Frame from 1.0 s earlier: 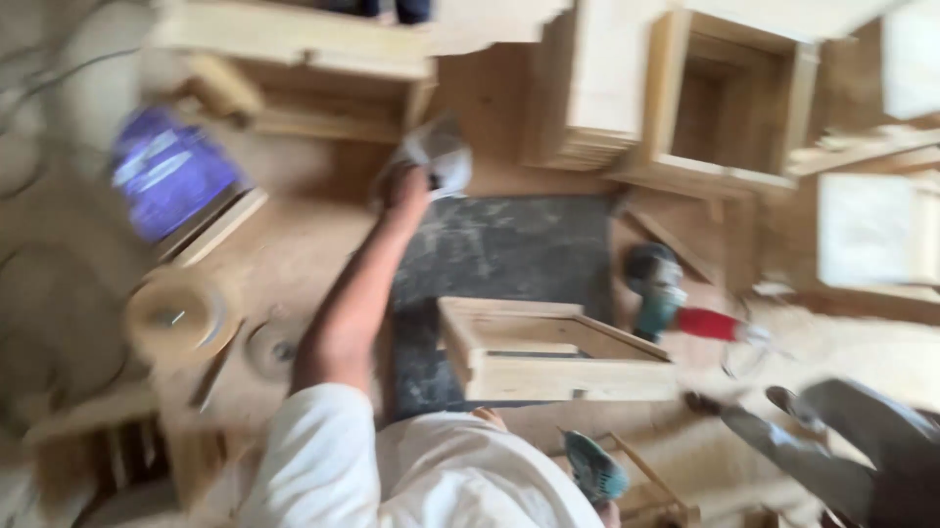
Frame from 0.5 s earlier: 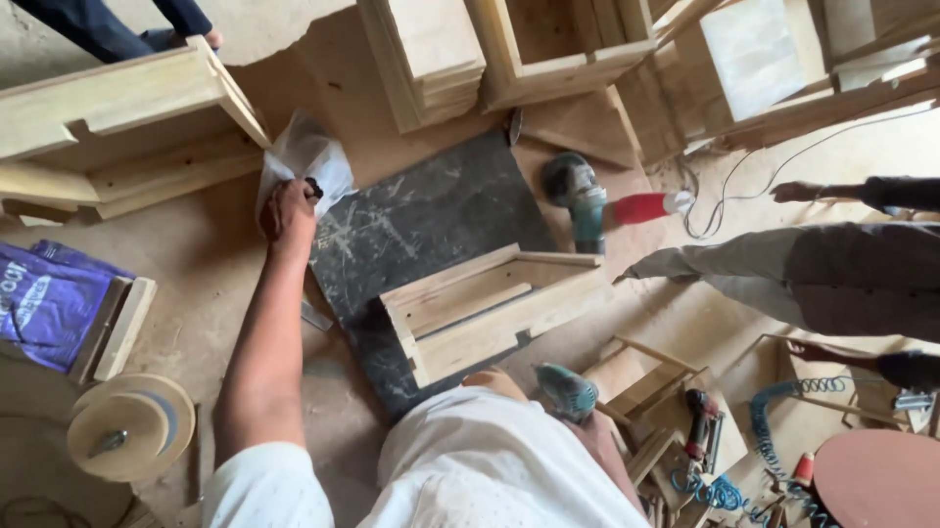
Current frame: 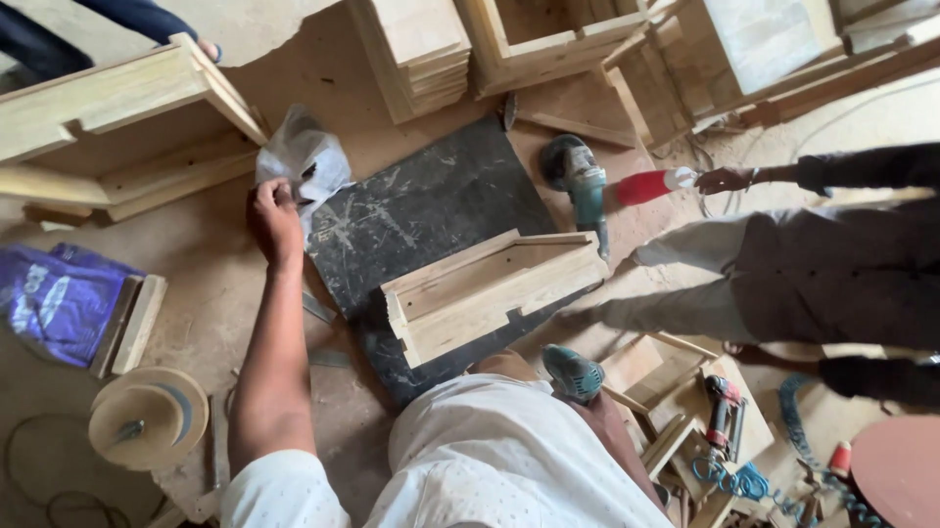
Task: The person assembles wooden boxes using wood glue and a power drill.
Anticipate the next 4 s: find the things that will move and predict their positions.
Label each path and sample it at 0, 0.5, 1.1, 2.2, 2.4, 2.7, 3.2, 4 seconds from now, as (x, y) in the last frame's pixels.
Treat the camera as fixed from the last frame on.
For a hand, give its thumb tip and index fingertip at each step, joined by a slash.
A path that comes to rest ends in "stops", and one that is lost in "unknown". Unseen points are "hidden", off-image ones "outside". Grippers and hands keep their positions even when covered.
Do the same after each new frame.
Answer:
teal power drill: (573, 373) (592, 355) (629, 360) (606, 335) (570, 319) (562, 303) (556, 296) (545, 276)
small dark screw: hidden hidden (540, 347) (531, 305) hidden hidden hidden hidden
left hand: (283, 187)/(285, 183) (340, 357)/(339, 351) (510, 339)/(517, 328) (518, 308)/(527, 302) (502, 283)/(506, 282) (489, 273)/(496, 268) (481, 278)/(490, 272) (492, 296)/(495, 282)
right hand: (557, 398)/(563, 378) (586, 387)/(582, 365) (619, 402)/(606, 383) (594, 367)/(591, 342) (564, 350)/(560, 323) (546, 324)/(547, 306) (533, 311)/(542, 306) (530, 302)/(538, 303)

